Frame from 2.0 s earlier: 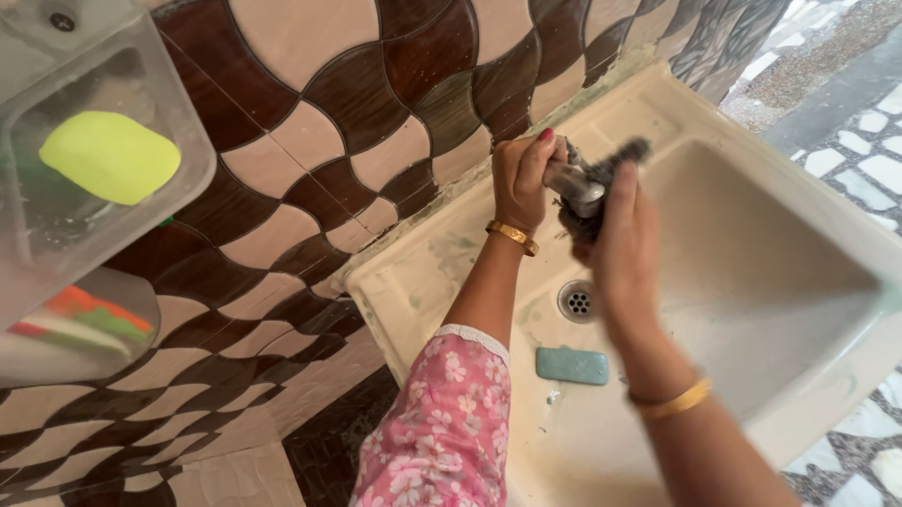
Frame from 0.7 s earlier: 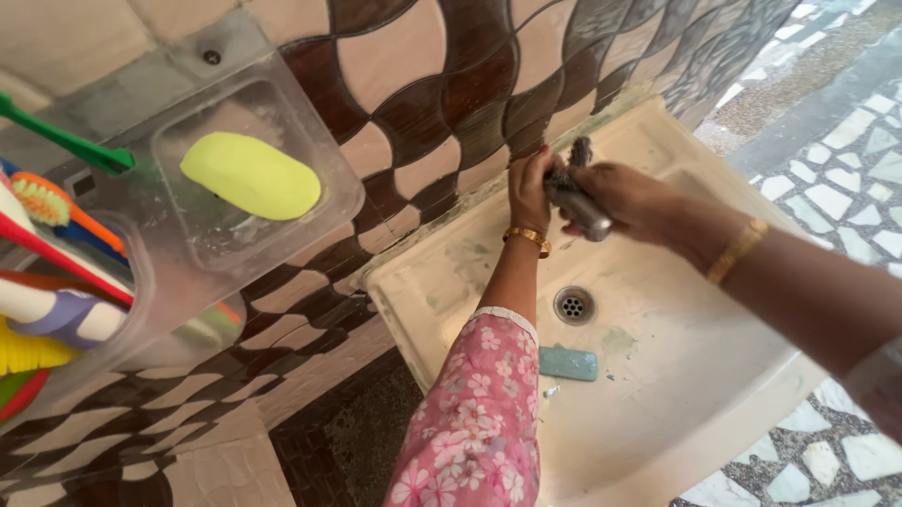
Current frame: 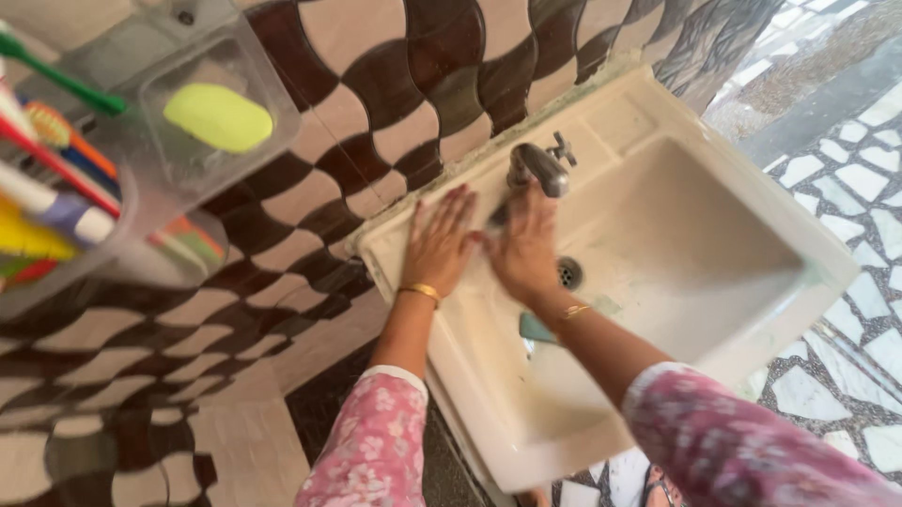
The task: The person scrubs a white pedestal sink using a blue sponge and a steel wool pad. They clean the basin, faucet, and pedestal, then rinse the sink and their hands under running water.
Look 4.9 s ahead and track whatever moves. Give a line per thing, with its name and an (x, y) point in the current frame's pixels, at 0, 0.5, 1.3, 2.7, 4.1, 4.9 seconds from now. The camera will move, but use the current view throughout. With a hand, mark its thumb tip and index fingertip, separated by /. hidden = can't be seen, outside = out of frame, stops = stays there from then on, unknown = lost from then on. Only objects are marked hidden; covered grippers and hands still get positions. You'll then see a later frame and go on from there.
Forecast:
dark steel wool pad: (503, 214) (541, 349) hidden hidden (720, 356) hidden
blue rectangular sponge: (537, 328) hidden hidden (670, 392) hidden hidden
left hand: (476, 240)/(473, 197) (529, 388)/(515, 354) (588, 348)/(572, 366) (678, 462)/(611, 428) (724, 371)/(650, 360) unknown
right hand: (490, 241)/(521, 202) (542, 372)/(514, 346) (600, 377)/(581, 357) (672, 448)/(694, 430) (725, 351)/(768, 337) (580, 293)/(579, 270)

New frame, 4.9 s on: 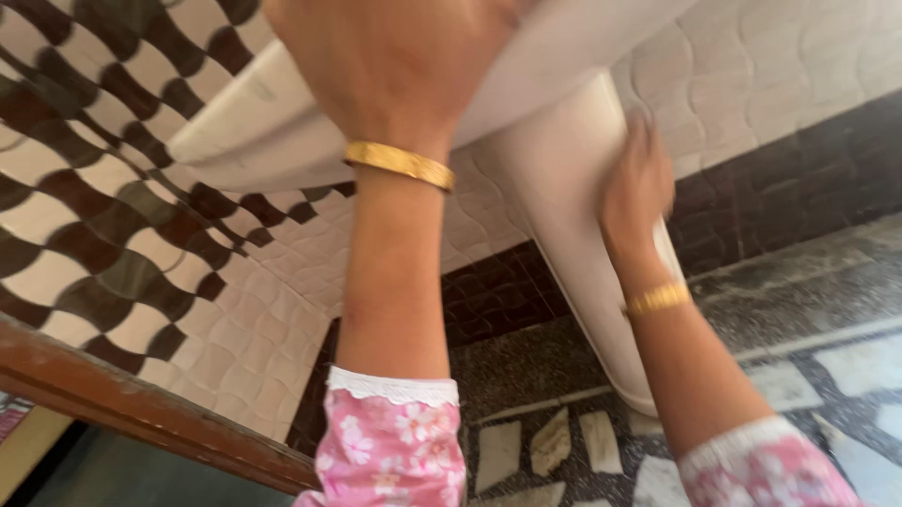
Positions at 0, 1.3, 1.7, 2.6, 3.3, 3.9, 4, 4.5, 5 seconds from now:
dark steel wool pad: hidden hidden outside (362, 180) outside outside outside outside outside
right hand: (626, 149)/(641, 119) (364, 130)/(388, 7) outside (423, 191)/(356, 199) outside outside outside outside outside

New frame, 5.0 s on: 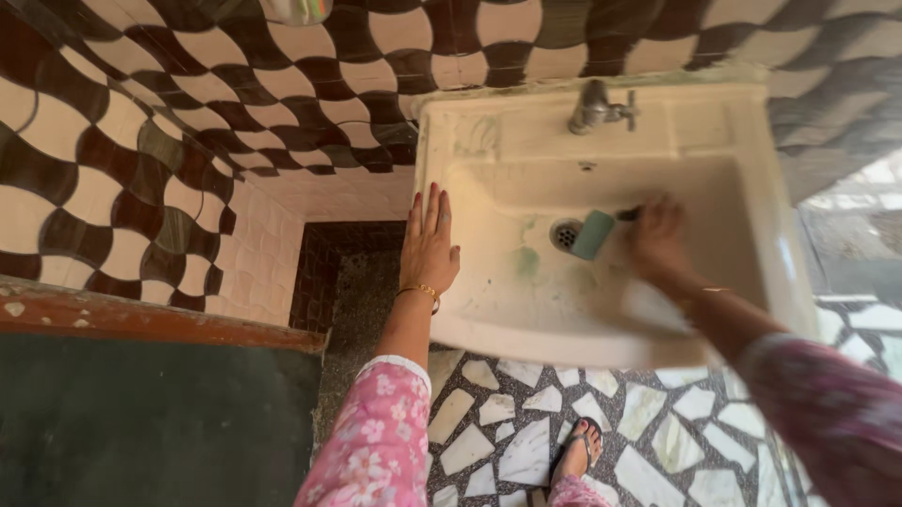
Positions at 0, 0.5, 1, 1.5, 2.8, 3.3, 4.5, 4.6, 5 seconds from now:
dark steel wool pad: (633, 215) (594, 258) (541, 285) (528, 290) (708, 118) (723, 118) (631, 343) (517, 331) (609, 336)
blue rectangular sponge: (593, 235) (604, 277) (556, 298) (540, 307) (619, 270) stops
left hand: (456, 244)/(442, 188) (447, 227)/(439, 171) (449, 221)/(441, 162) (456, 217)/(446, 157) (567, 194)/(581, 113) (571, 197)/(578, 112) (471, 281)/(471, 242) (476, 277)/(468, 236) (388, 278)/(416, 251)
right hand: (615, 225)/(647, 190) (605, 296)/(588, 256) (568, 307)/(541, 278) (550, 317)/(524, 286) (688, 137)/(705, 101) (695, 130)/(739, 88) (623, 350)/(632, 341) (514, 335)/(522, 323) (582, 375)/(602, 333)

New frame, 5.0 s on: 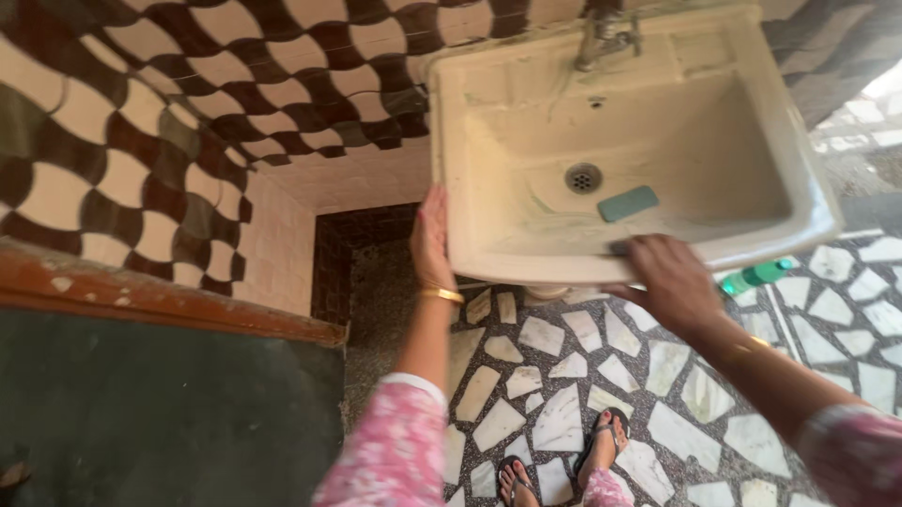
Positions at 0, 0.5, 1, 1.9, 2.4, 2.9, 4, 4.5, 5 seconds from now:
dark steel wool pad: (623, 249) (438, 179) (435, 231) (438, 232) (448, 238) (452, 252) hidden hidden hidden
left hand: (403, 226)/(427, 202) (405, 240)/(421, 222) (409, 229)/(415, 215) (441, 233)/(442, 225) (454, 241)/(454, 244) (447, 251)/(449, 245) (440, 177)/(443, 181) (437, 159)/(443, 160) (435, 140)/(439, 144)
right hand: (601, 292)/(616, 248) (441, 192)/(432, 172) (436, 252)/(424, 242) (569, 225)/(572, 239) (569, 226)/(571, 239) (562, 233)/(567, 247) (555, 243)/(560, 253) (553, 245)/(556, 254) (551, 252)/(554, 258)

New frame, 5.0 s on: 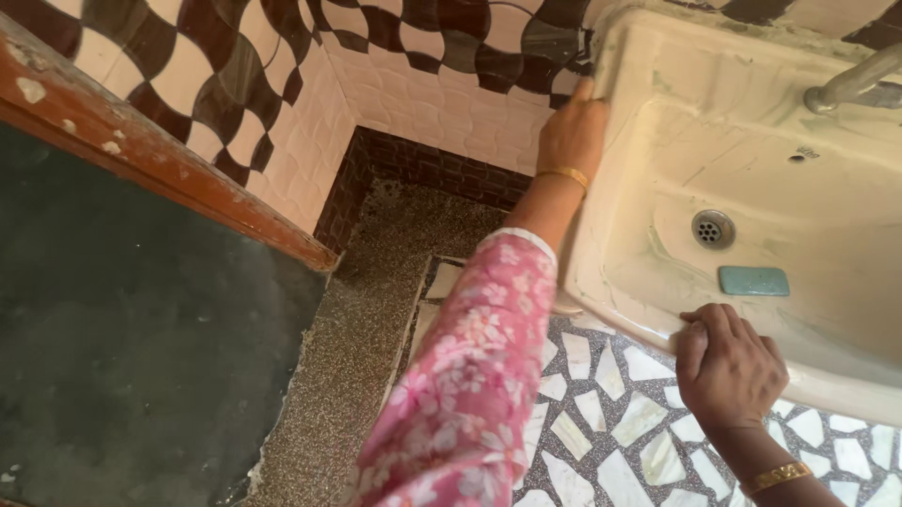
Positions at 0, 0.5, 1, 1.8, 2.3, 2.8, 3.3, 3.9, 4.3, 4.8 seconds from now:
dark steel wool pad: hidden hidden (543, 222) (609, 139) (568, 218) (612, 62) hidden hidden hidden hidden
left hand: (598, 115)/(593, 121) (590, 119)/(594, 102) (550, 203)/(552, 212) (649, 176)/(583, 113) (601, 213)/(556, 170) (678, 78)/(631, 76) (659, 73)/(637, 78) (634, 186)/(596, 159) (648, 126)/(623, 129) (649, 66)/(626, 75)
right hand: (698, 322)/(689, 325) (693, 325)/(686, 324) (689, 323)/(684, 322) (725, 319)/(709, 318) (738, 324)/(718, 320) (736, 333)/(719, 327) (733, 330)/(718, 320) (717, 330)/(703, 318) (721, 331)/(702, 328) (713, 332)/(695, 324)

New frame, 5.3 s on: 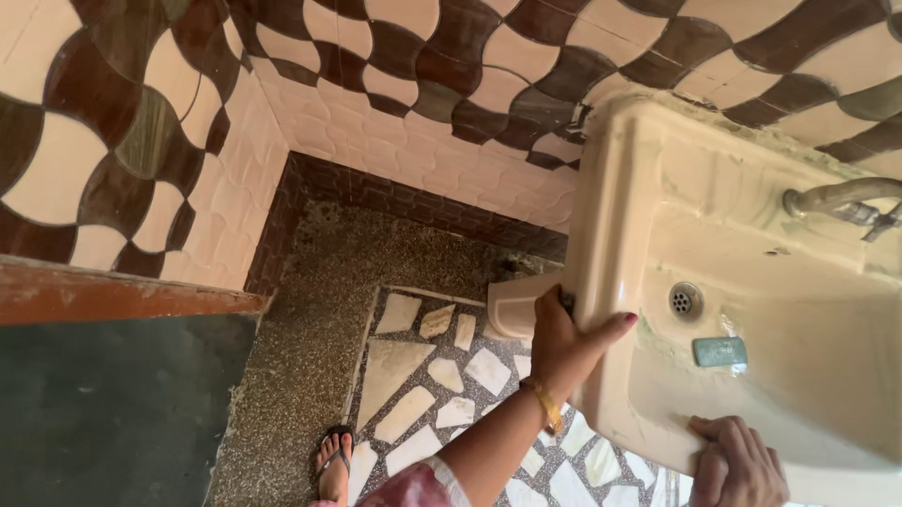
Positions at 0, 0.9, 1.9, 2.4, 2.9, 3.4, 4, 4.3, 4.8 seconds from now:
dark steel wool pad: (565, 299) hidden hidden hidden (570, 220) (574, 245) (579, 276) (581, 292) hidden
left hand: (636, 302)/(620, 295) (567, 206)/(595, 233) (677, 308)/(636, 232) (663, 164)/(641, 104) (601, 197)/(594, 221) (649, 304)/(618, 267) (651, 175)/(634, 174) (647, 323)/(621, 297) (649, 176)/(629, 178)
right hand: (717, 440)/(698, 425) (715, 441)/(698, 418) (716, 438)/(701, 424) (720, 434)/(705, 423) (719, 421)/(703, 409) (730, 441)/(710, 430) (732, 437)/(708, 429) (732, 444)/(712, 431) (731, 454)/(711, 440)

